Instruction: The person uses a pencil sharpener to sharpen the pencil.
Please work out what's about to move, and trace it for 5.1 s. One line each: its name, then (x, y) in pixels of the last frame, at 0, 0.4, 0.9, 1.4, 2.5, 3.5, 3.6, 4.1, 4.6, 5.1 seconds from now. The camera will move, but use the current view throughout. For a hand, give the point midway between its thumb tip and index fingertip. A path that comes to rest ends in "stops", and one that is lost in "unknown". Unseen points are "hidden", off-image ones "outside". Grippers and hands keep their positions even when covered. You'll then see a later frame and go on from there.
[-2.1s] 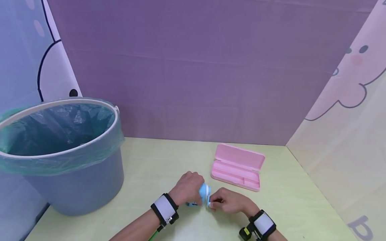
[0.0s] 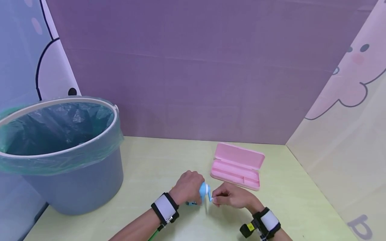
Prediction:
right hand: (213, 198) (213, 196) (213, 192) (212, 186) (209, 176) (208, 177) (208, 178) (207, 181) (207, 184) (208, 188)

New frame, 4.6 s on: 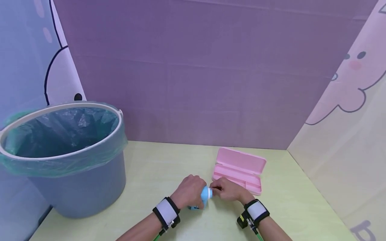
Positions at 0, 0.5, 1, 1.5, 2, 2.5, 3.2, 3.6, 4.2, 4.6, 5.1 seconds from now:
right hand: (209, 188) (209, 192) (210, 196) (210, 200) (212, 205) (213, 205) (214, 203) (215, 199) (215, 195) (214, 190) (213, 185)

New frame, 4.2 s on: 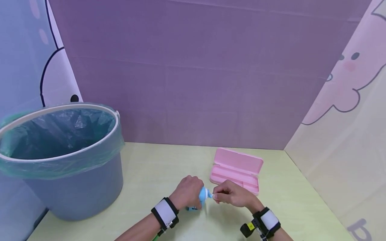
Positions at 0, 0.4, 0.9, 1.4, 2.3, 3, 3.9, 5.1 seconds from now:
right hand: (213, 195) (212, 191) (211, 185) (210, 182) (209, 181) (207, 181) (205, 188) (208, 197)

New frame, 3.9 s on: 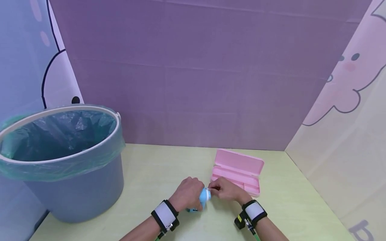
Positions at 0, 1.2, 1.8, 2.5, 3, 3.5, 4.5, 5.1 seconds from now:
right hand: (206, 189) (209, 199) (209, 203) (211, 207) (212, 207) (213, 204) (214, 196) (212, 188)

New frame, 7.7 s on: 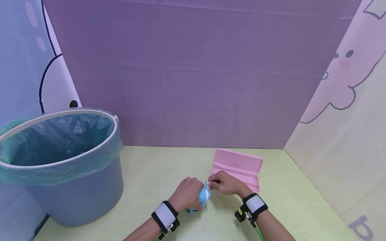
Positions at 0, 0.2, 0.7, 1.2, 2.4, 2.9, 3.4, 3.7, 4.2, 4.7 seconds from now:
right hand: (207, 183) (207, 184) (206, 187) (208, 192) (210, 205) (210, 207) (212, 207) (212, 206) (213, 202) (213, 199)

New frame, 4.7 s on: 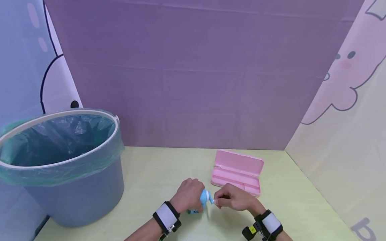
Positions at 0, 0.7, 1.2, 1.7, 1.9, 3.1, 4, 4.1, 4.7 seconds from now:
right hand: (214, 200) (213, 194) (212, 186) (210, 183) (210, 182) (208, 185) (207, 191) (208, 192) (210, 198)

